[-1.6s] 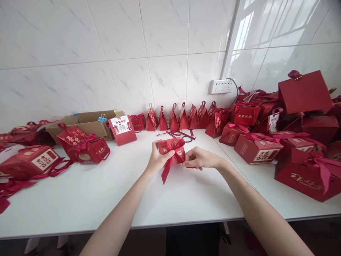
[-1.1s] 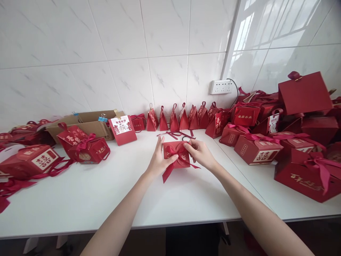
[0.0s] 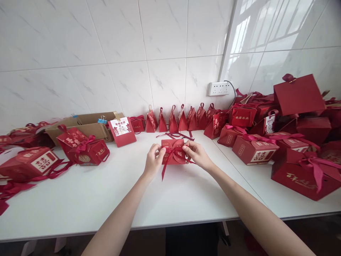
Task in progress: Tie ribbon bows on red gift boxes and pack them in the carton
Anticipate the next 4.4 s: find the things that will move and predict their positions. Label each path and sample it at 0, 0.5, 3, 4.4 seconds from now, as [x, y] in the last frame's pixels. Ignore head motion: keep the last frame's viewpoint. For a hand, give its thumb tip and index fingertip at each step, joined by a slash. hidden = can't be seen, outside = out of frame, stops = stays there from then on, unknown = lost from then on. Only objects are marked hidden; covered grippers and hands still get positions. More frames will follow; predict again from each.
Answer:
red gift box with red ribbon bow: [173, 151] [173, 152] [172, 149] [182, 139]
left hand: [165, 148]/[161, 154] [164, 147]/[161, 154] [156, 145]/[155, 151] [166, 153]/[167, 156]
right hand: [182, 146]/[187, 152] [183, 145]/[188, 151] [174, 163]/[182, 133] [182, 149]/[194, 126]

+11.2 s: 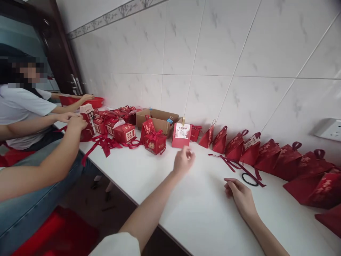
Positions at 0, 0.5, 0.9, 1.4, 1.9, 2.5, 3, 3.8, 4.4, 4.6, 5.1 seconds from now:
red gift box with pink bow and red cord handle: [156, 143] [175, 151] [196, 160] [229, 183] [242, 197] [239, 202] [243, 206] [240, 184] [239, 186] stops
right hand: [225, 183]/[221, 182] [227, 183]/[223, 182] [235, 178]/[231, 178] [263, 179]/[246, 178] [251, 214]/[250, 175] [296, 196]/[275, 185] [270, 185]/[267, 207] [265, 190]/[261, 197] [264, 189]/[262, 197] [260, 189]/[261, 195] [240, 207]/[260, 174]

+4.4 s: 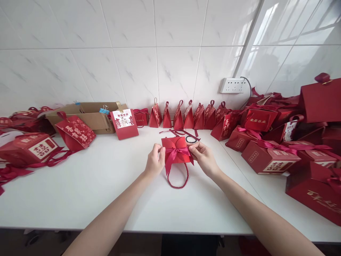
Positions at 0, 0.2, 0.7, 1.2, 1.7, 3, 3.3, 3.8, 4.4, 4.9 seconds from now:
left hand: [164, 149]/[161, 154] [165, 149]/[161, 154] [169, 147]/[167, 139] [171, 148]/[169, 138] [172, 149]/[171, 140] [168, 148]/[167, 149] [167, 145]/[166, 148] [166, 144]/[165, 147] [178, 159]/[179, 160] [179, 161]/[180, 160]
right hand: [190, 145]/[192, 152] [188, 147]/[191, 150] [181, 167]/[186, 135] [184, 165]/[186, 136] [185, 164]/[189, 136] [183, 162]/[188, 133] [183, 163]/[188, 134] [190, 145]/[193, 152] [180, 163]/[189, 135] [180, 163]/[188, 135]

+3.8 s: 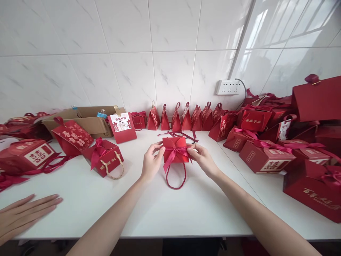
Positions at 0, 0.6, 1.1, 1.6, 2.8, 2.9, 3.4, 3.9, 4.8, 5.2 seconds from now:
left hand: [164, 147]/[164, 149] [176, 162]/[177, 162] [177, 164]/[178, 163] [163, 147]/[161, 149] [178, 164]/[177, 164] [178, 164]/[177, 164] [169, 156]/[168, 159] [163, 148]/[161, 152] [165, 151]/[164, 154] [177, 163]/[177, 163]
right hand: [187, 147]/[191, 154] [178, 165]/[186, 137] [179, 165]/[185, 138] [177, 167]/[184, 138] stops

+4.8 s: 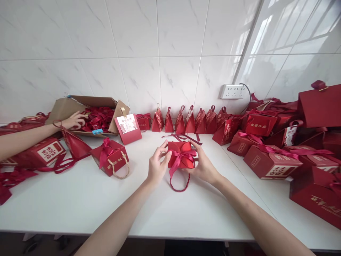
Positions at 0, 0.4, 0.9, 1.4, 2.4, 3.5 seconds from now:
red gift box with pink bow and red cord handle: [181, 155] [180, 155] [180, 156] [206, 143] [297, 185] hidden
left hand: [171, 153]/[169, 155] [182, 164]/[182, 165] [179, 161]/[178, 162] [163, 149]/[162, 151] unknown
right hand: [183, 168]/[189, 141] [183, 168]/[188, 142] [182, 169]/[188, 142] [226, 138]/[208, 142] [304, 197]/[278, 188] unknown

